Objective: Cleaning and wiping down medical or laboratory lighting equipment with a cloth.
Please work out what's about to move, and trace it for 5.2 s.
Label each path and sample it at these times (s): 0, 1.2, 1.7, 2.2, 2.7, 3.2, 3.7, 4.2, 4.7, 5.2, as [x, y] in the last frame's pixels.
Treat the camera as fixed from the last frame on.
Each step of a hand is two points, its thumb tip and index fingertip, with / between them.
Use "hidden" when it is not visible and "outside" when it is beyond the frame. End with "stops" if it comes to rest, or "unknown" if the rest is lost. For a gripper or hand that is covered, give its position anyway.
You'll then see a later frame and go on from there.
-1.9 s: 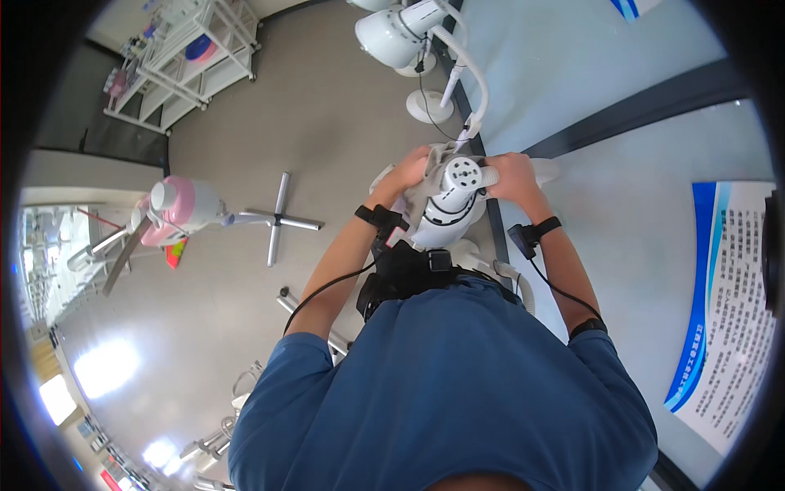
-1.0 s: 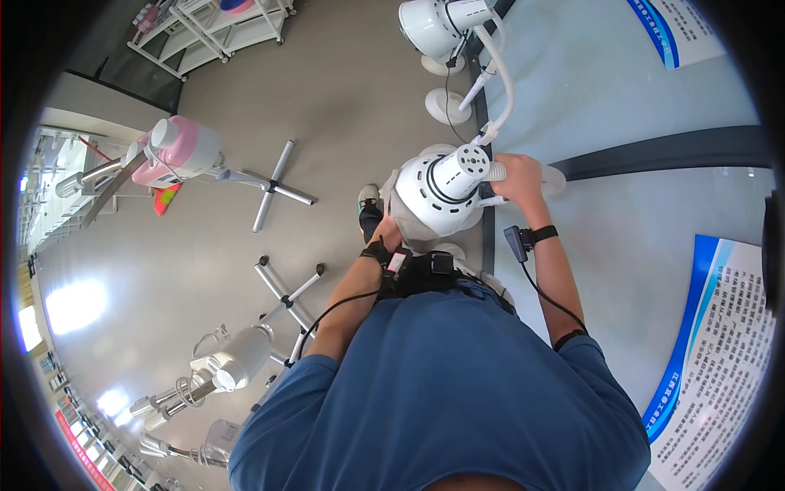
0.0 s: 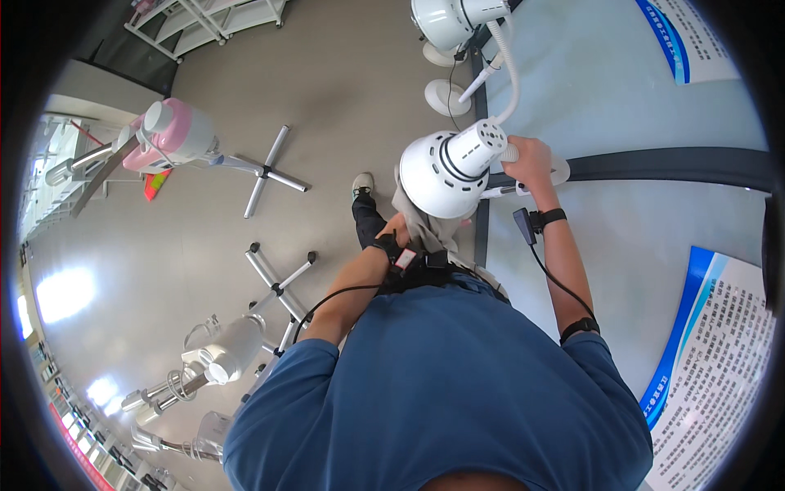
grey cleaning cloth: [423, 226] [409, 222] [364, 185] [351, 155] [378, 153] [368, 142] [358, 194] [384, 239] [478, 206] [458, 167]
white gooseneck floor lamp: [451, 169] [439, 164] [428, 167] [421, 162] [432, 168] [443, 179] [438, 178] [438, 178] [438, 177] [441, 171]
left hand: [427, 209]/[431, 192] [405, 211]/[405, 193] [391, 185]/[385, 166] [373, 176]/[365, 157] [396, 144]/[389, 128] [390, 133]/[384, 128] [344, 169]/[348, 161] [355, 203]/[354, 213] [439, 196]/[421, 140] [447, 180]/[418, 130]
right hand: [505, 152]/[506, 145] [493, 152]/[497, 140] [485, 156]/[487, 145] [475, 152]/[477, 142] [480, 161]/[486, 145] [483, 174]/[490, 164] [381, 236]/[375, 202] [403, 252]/[387, 219] [480, 202]/[476, 185] [469, 152]/[460, 138]

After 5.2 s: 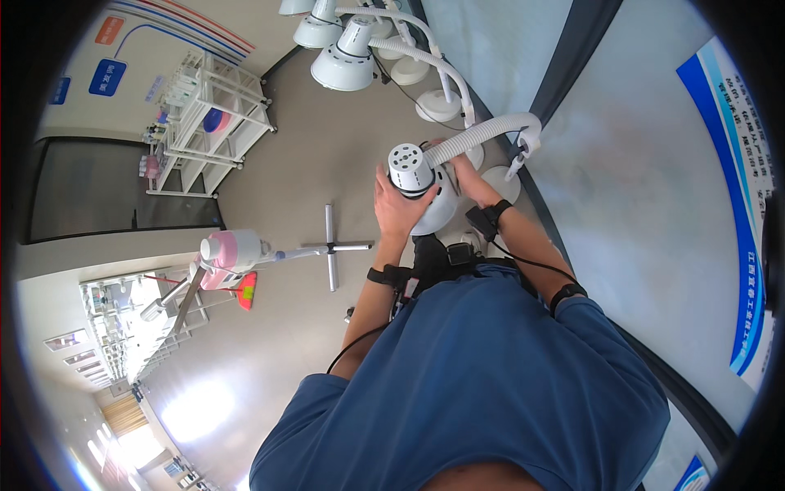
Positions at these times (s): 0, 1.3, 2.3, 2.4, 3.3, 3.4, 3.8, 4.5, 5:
grey cleaning cloth: [446, 166] [459, 198] [458, 185] [465, 189] [521, 132] [522, 130] [515, 149] [518, 149] [513, 163]
white gooseneck floor lamp: [417, 182] [413, 180] [416, 186] [413, 184] [402, 185] [401, 186] [396, 198] [385, 187] [392, 183]
left hand: [433, 184]/[383, 162] [429, 174]/[392, 169] [431, 185]/[395, 175] [429, 182]/[391, 170] [498, 142]/[488, 116] [496, 141]/[488, 120] [484, 144]/[480, 140] [507, 134]/[502, 126] [505, 130]/[501, 128]
right hand: [445, 148]/[433, 142] [449, 173]/[453, 165] [453, 157]/[443, 154] [468, 164]/[456, 161] [513, 139]/[525, 105] [513, 136]/[523, 104] [513, 139]/[519, 127] [513, 142]/[521, 129] [505, 161]/[514, 158]

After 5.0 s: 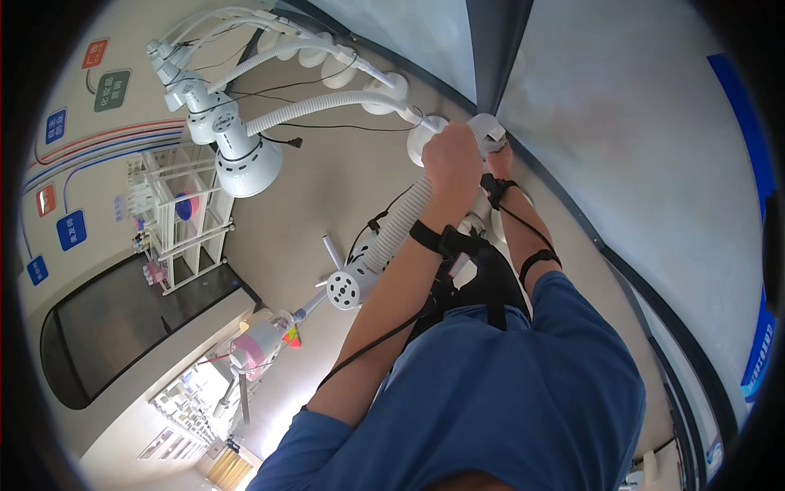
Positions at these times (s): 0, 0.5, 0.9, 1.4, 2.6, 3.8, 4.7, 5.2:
grey cleaning cloth: [493, 140] [480, 142] [480, 146] [524, 155] [498, 143] [492, 129] [487, 186] [441, 232]
white gooseneck floor lamp: [350, 286] [339, 283] [333, 270] [327, 270] [338, 278] [343, 286] [348, 266] [384, 257]
left hand: [461, 146]/[456, 144] [456, 137]/[450, 136] [460, 140]/[453, 136] [448, 150]/[439, 140] [449, 148]/[444, 147] [453, 150]/[447, 148] [460, 144]/[457, 144] [424, 122]/[407, 102]
right hand: [483, 141]/[492, 133] [468, 134]/[470, 125] [486, 135]/[483, 121] [526, 161]/[528, 150] [496, 147]/[486, 126] [486, 113]/[480, 119] [485, 195]/[496, 184] [426, 225]/[428, 209]

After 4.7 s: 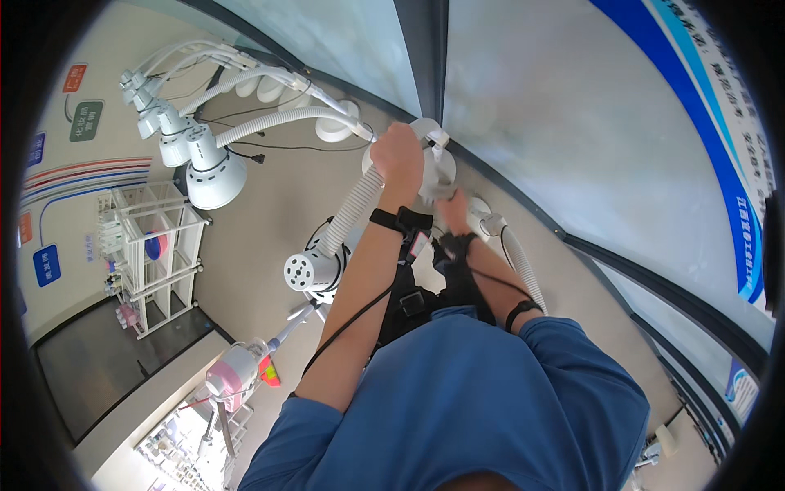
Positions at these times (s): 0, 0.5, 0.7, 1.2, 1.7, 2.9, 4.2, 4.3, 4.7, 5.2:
grey cleaning cloth: [437, 184] [399, 232] [386, 223] hidden hidden [355, 256] [260, 128] [259, 129] [280, 135] [301, 132]
white gooseneck floor lamp: [313, 270] [346, 257] [346, 257] [345, 260] [384, 280] [436, 282] [432, 198] stops
white gooseneck floor lamp: [213, 172] [213, 172] [213, 172] [213, 172] [213, 172] [213, 172] [207, 179] [208, 180] [221, 180] [228, 178]
left hand: [402, 138]/[400, 139] [367, 119]/[352, 106] [289, 179]/[289, 163] [306, 240]/[318, 229] [351, 240]/[365, 238] [392, 242]/[409, 229] [232, 95]/[236, 96] [234, 95]/[238, 96] [259, 102]/[261, 101] [261, 105]/[259, 107]
right hand: [435, 192]/[445, 181] [384, 226]/[384, 214] [368, 204]/[361, 205] [367, 210]/[355, 215] [401, 223]/[391, 230] [398, 237]/[382, 234] [260, 150]/[258, 111] [264, 149]/[259, 115] [277, 148]/[272, 123] [302, 139]/[295, 115]

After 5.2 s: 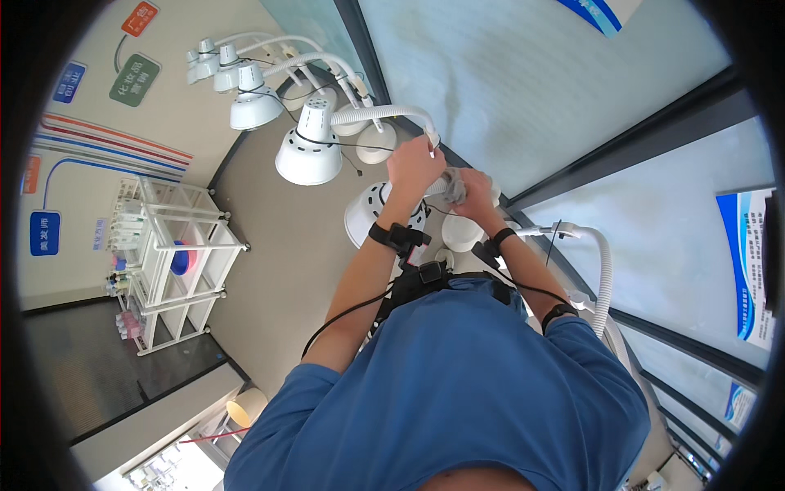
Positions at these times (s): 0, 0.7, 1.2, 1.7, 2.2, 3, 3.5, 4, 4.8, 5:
grey cleaning cloth: [451, 188] [457, 194] [462, 186] [471, 184] [486, 186] [493, 194] [478, 189] [492, 190] [493, 198] [492, 196]
left hand: [439, 149]/[429, 149] [456, 156]/[445, 155] [438, 162]/[431, 159] [452, 184]/[445, 180] [455, 187]/[449, 188] [453, 180]/[451, 188] stops
right hand: [448, 195]/[451, 169] [439, 199]/[440, 164] [453, 193]/[454, 170] [459, 194]/[461, 174] [475, 194]/[479, 177] [481, 198]/[491, 186] [474, 198]/[467, 179] [480, 199]/[480, 180] [479, 195]/[487, 190] [483, 197]/[490, 192]

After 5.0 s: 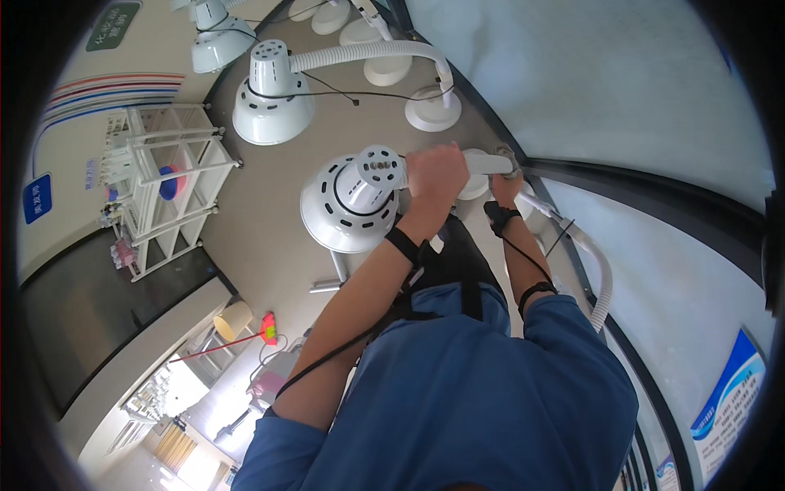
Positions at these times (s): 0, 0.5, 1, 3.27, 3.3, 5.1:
grey cleaning cloth: [505, 161] [478, 159] hidden [449, 127] [448, 126] [399, 127]
white gooseneck floor lamp: [355, 198] [359, 191] [373, 170] [408, 168] stops
left hand: [454, 145]/[448, 162] [459, 144]/[453, 158] [474, 165]/[483, 139] [363, 126]/[379, 126] [364, 127]/[379, 127] [370, 140]/[374, 132]
right hand: [495, 159]/[505, 155] [468, 165]/[474, 142] [468, 155]/[478, 133] [424, 131]/[451, 126] [425, 133]/[452, 127] [404, 146]/[417, 123]

